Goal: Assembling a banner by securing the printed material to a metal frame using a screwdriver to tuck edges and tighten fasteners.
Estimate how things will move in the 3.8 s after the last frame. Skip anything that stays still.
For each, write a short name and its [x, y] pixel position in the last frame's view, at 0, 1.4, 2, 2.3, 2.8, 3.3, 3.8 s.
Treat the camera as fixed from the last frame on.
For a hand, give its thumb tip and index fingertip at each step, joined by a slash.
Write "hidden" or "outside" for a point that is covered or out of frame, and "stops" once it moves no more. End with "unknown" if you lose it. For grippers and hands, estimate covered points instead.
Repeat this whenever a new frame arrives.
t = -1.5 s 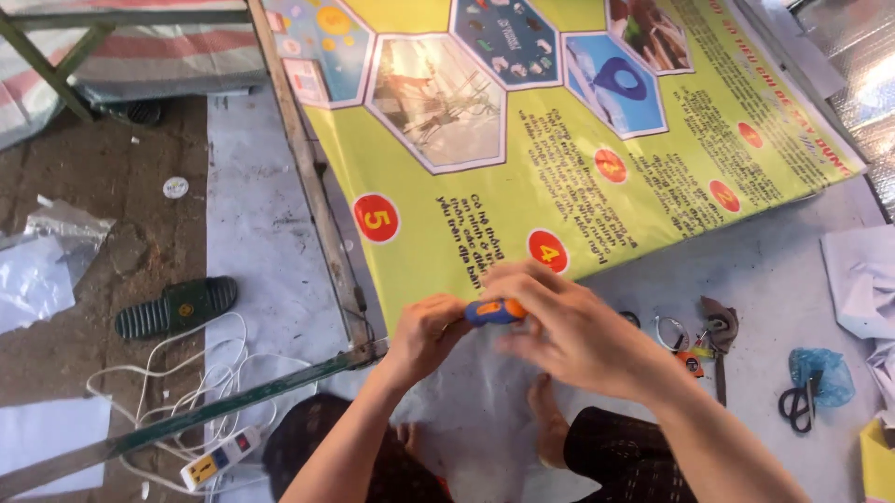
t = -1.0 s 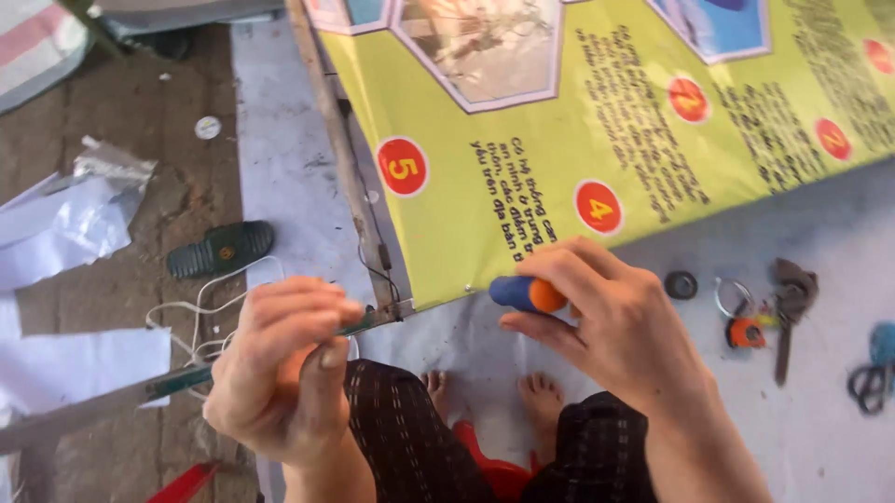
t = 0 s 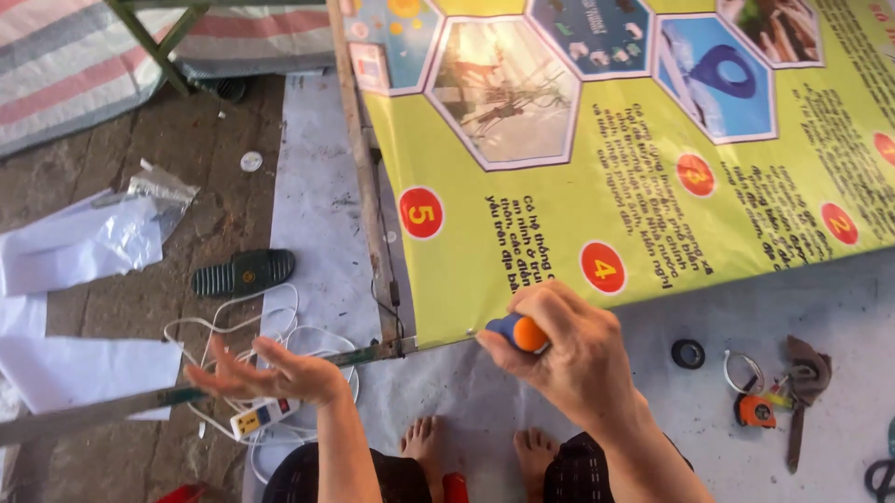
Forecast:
blue and orange screwdriver: [513, 333] [508, 315] [489, 322] [494, 331] [508, 334] [507, 325] [488, 315]
left hand: [255, 338]/[209, 336] [499, 328]/[498, 296] [487, 343]/[490, 303] [505, 354]/[503, 316] [498, 350]/[502, 313] [500, 330]/[498, 304] [506, 322]/[497, 327]
right hand: [482, 331]/[520, 315] [494, 325]/[496, 290] [475, 355]/[477, 304] [461, 364]/[491, 310] [477, 361]/[489, 329] [478, 351]/[479, 334] [460, 317]/[446, 295]

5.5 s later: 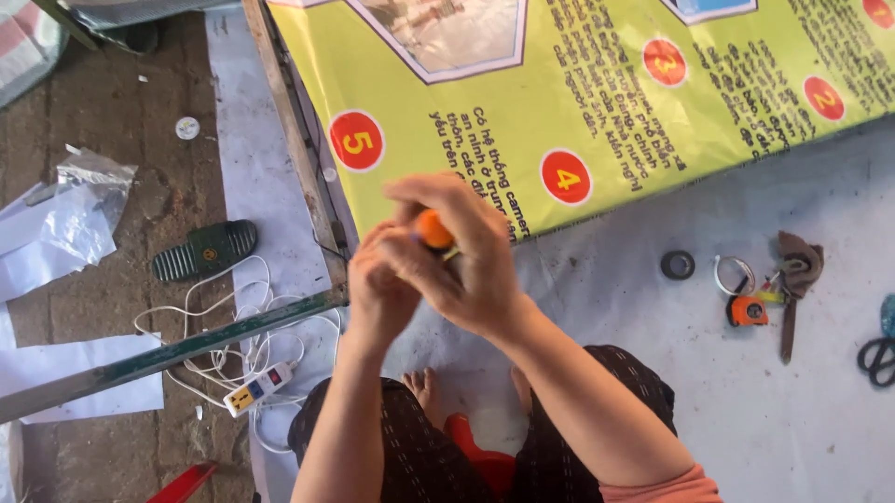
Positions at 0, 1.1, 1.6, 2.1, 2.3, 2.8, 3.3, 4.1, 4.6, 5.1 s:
blue and orange screwdriver: [431, 232] [451, 209] [450, 206] [445, 225] [449, 217] [456, 228] [444, 227] [444, 237] stops
left hand: [433, 261]/[428, 255] [421, 260]/[424, 251] [415, 262]/[423, 251] [311, 242]/[290, 215] [330, 240]/[308, 209] [325, 237]/[307, 202] [350, 234]/[341, 206] [430, 265]/[437, 254] [431, 266]/[435, 255] [407, 275]/[419, 258]
right hand: [381, 236]/[387, 190] [425, 227]/[430, 177] [432, 226]/[435, 176] [449, 228]/[444, 187] [458, 214]/[476, 174] [486, 233]/[465, 188] [448, 242]/[457, 196] [457, 253]/[452, 215] [467, 242]/[451, 220] [464, 249]/[447, 203]

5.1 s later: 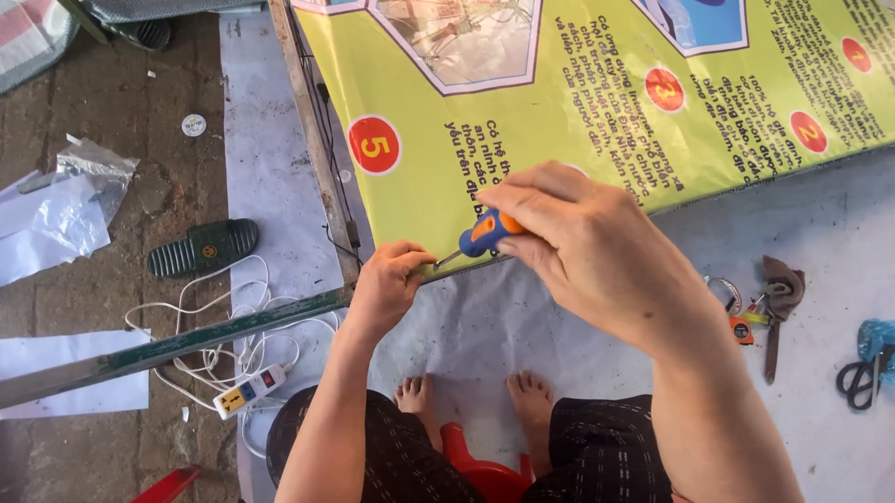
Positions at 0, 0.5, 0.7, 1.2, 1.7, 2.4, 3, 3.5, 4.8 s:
blue and orange screwdriver: [481, 235] [471, 237] [460, 247] [476, 233] [466, 252] [481, 238] [480, 227] [457, 253] [467, 250]
left hand: [420, 279]/[433, 263] [430, 280]/[436, 264] [431, 274]/[436, 264] [438, 276]/[440, 263] [436, 272]/[440, 264] [436, 275]/[434, 269] [444, 278]/[443, 253] [462, 278]/[466, 235] [530, 433]/[530, 429]
right hand: [501, 249]/[489, 204] [468, 244]/[472, 208] [482, 249]/[452, 212] [473, 251]/[482, 206] [470, 258]/[477, 239] [478, 253]/[490, 223] [475, 234]/[503, 206] [474, 277]/[472, 226] [446, 272]/[470, 237]

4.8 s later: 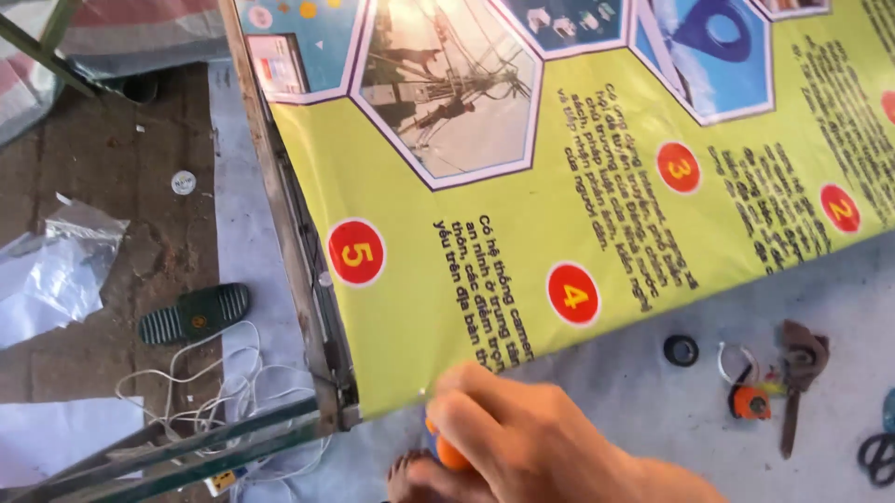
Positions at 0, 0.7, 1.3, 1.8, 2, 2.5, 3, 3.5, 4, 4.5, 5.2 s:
blue and orange screwdriver: [443, 440] [455, 370] [438, 457] [439, 453] [433, 460] [386, 466] [350, 460] [381, 441] [402, 441] [410, 442] [414, 426]
left hand: [534, 495]/[535, 489] [475, 398]/[469, 388] [437, 441]/[430, 414] [440, 446]/[430, 410] [427, 446]/[429, 416] [408, 471]/[398, 424] [386, 455]/[379, 411] [408, 432]/[388, 390] [416, 420]/[407, 387] [427, 435]/[415, 394] [423, 424]/[415, 388]
right hand: [417, 464]/[446, 432] [441, 372]/[455, 348] outside outside/[425, 457] outside/[400, 486] outside/[362, 491] outside/[307, 492] [375, 501]/[374, 470] outside/[402, 474] [391, 500]/[376, 483] [394, 491]/[375, 460]

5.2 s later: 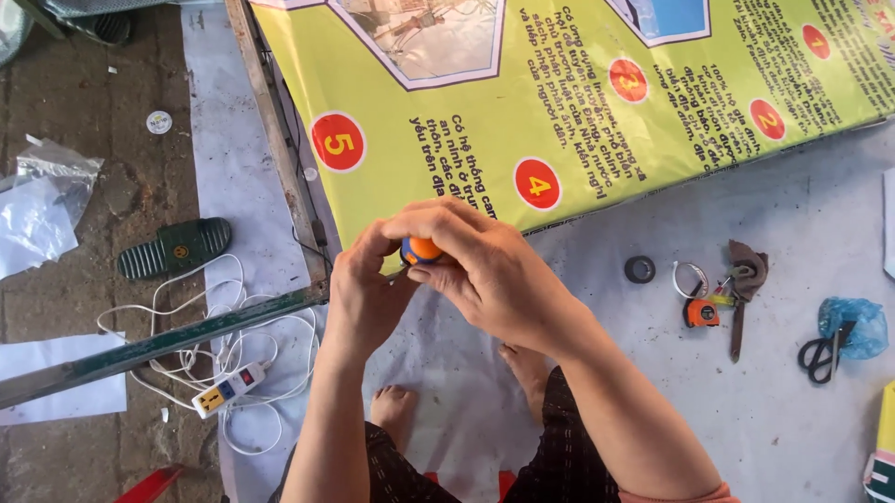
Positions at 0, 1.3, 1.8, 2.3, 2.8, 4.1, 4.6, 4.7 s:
blue and orange screwdriver: [421, 249] [437, 237] [422, 238] [421, 244] [426, 235] [427, 224] [422, 238] [418, 233]
left hand: [426, 274]/[419, 235] [433, 260]/[410, 225] [428, 260]/[421, 225] [428, 263]/[422, 231] [427, 267]/[422, 225] [425, 255]/[402, 227] [430, 258]/[421, 226] [431, 259]/[421, 225]
right hand: [408, 280]/[397, 231] [405, 263]/[441, 219] [411, 268]/[416, 220] [416, 270]/[403, 227] [410, 257]/[423, 214] [412, 247]/[424, 210] [411, 264]/[414, 220] [416, 259]/[405, 214]

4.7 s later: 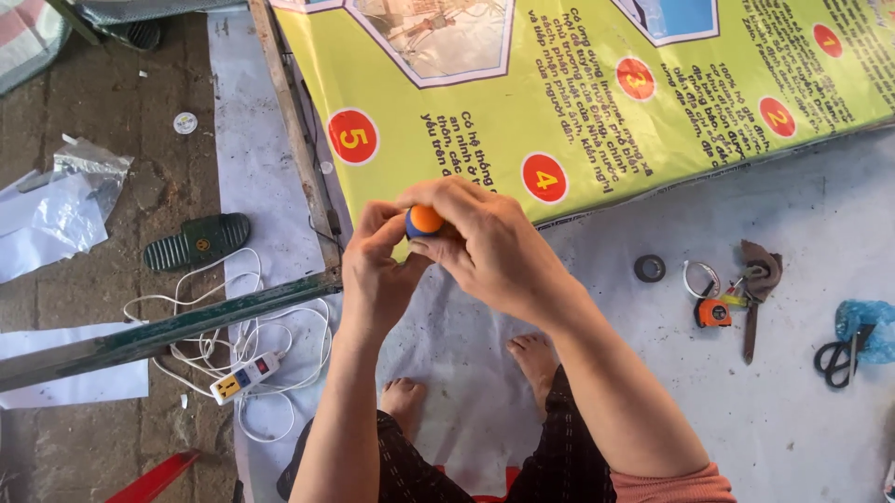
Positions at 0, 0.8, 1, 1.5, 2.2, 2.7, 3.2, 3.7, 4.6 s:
blue and orange screwdriver: [422, 222] [422, 217] [433, 208] [436, 217] [429, 212] [446, 198] [436, 206] [422, 210] [409, 226]
left hand: [436, 249]/[426, 216] [429, 248]/[428, 215] [414, 248]/[410, 213] [417, 270]/[414, 213] [412, 250]/[418, 249] [420, 247]/[421, 251] [423, 246]/[421, 253] [433, 249]/[420, 204] [435, 245]/[429, 235]
right hand: [419, 245]/[407, 200] [403, 237]/[400, 200] [412, 239]/[415, 181] [415, 235]/[431, 197] [407, 235]/[421, 200] [416, 206]/[442, 175] [407, 226]/[422, 184] [399, 232]/[410, 183] [397, 249]/[389, 198]

